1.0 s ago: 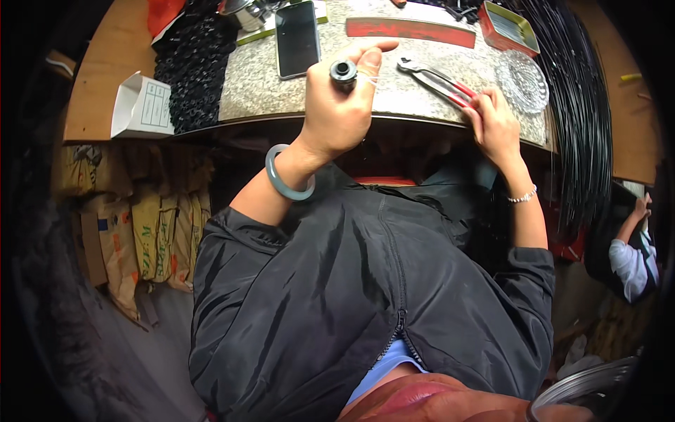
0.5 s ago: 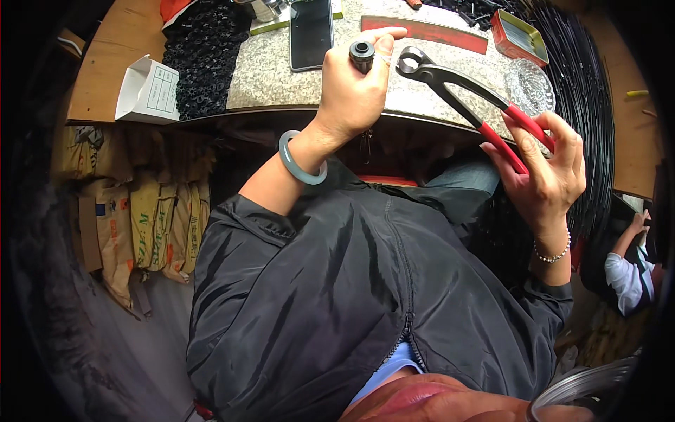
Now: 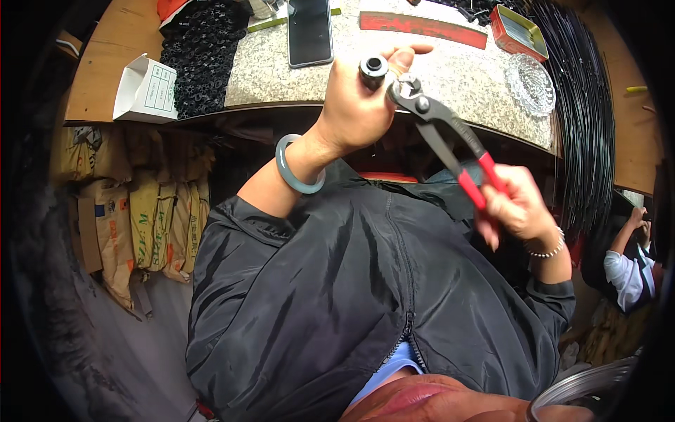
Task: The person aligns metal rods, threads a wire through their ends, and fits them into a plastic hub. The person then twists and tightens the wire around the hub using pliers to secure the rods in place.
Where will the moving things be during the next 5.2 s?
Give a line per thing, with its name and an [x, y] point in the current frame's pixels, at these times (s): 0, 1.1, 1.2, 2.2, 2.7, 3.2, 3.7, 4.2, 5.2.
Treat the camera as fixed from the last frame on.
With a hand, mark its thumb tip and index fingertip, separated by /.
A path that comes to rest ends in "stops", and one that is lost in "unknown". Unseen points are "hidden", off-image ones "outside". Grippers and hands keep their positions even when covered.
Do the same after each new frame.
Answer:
red-handled pliers: [451, 142] [448, 135] [448, 136] [513, 60] [525, 60] [477, 145] [451, 161] [477, 179] [520, 197]
bundle of black metal rods with plastic hub: [372, 77] [395, 95] [396, 95] [395, 88] [401, 89] [430, 110] [419, 106] [418, 106] [417, 101]
left hand: [419, 53]/[431, 51] [429, 78]/[443, 71] [431, 78]/[444, 71] [444, 75]/[451, 77] [445, 80]/[455, 80] [468, 104]/[480, 97] [462, 102]/[473, 96] [462, 102]/[473, 100] [467, 96]/[477, 90]
right hand: [485, 211]/[487, 204] [468, 182]/[454, 133] [468, 181]/[454, 132] [522, 76]/[531, 76] [533, 75]/[541, 77] [484, 106]/[489, 96] [473, 113]/[485, 94] [470, 106]/[490, 94] [468, 106]/[486, 101]

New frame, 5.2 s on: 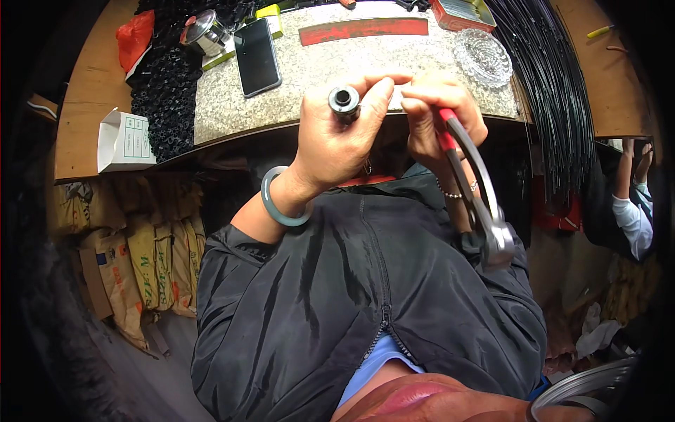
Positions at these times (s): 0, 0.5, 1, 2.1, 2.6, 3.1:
red-handled pliers: [470, 174] [427, 200] [433, 33] [392, 101] [415, 79] [421, 68]
bundle of black metal rods with plastic hub: [345, 108] [355, 108] [347, 96] [312, 77] [312, 64] [376, 75]
left hand: [391, 88]/[403, 80] [394, 90]/[407, 71] [388, 87]/[394, 50] [346, 60]/[367, 46] [341, 42]/[354, 17] [381, 147]/[378, 137]
right hand: [394, 98]/[410, 88] [368, 120]/[381, 101] [367, 89]/[368, 56] [425, 125]/[418, 131] [443, 112]/[439, 101] [434, 90]/[435, 64]

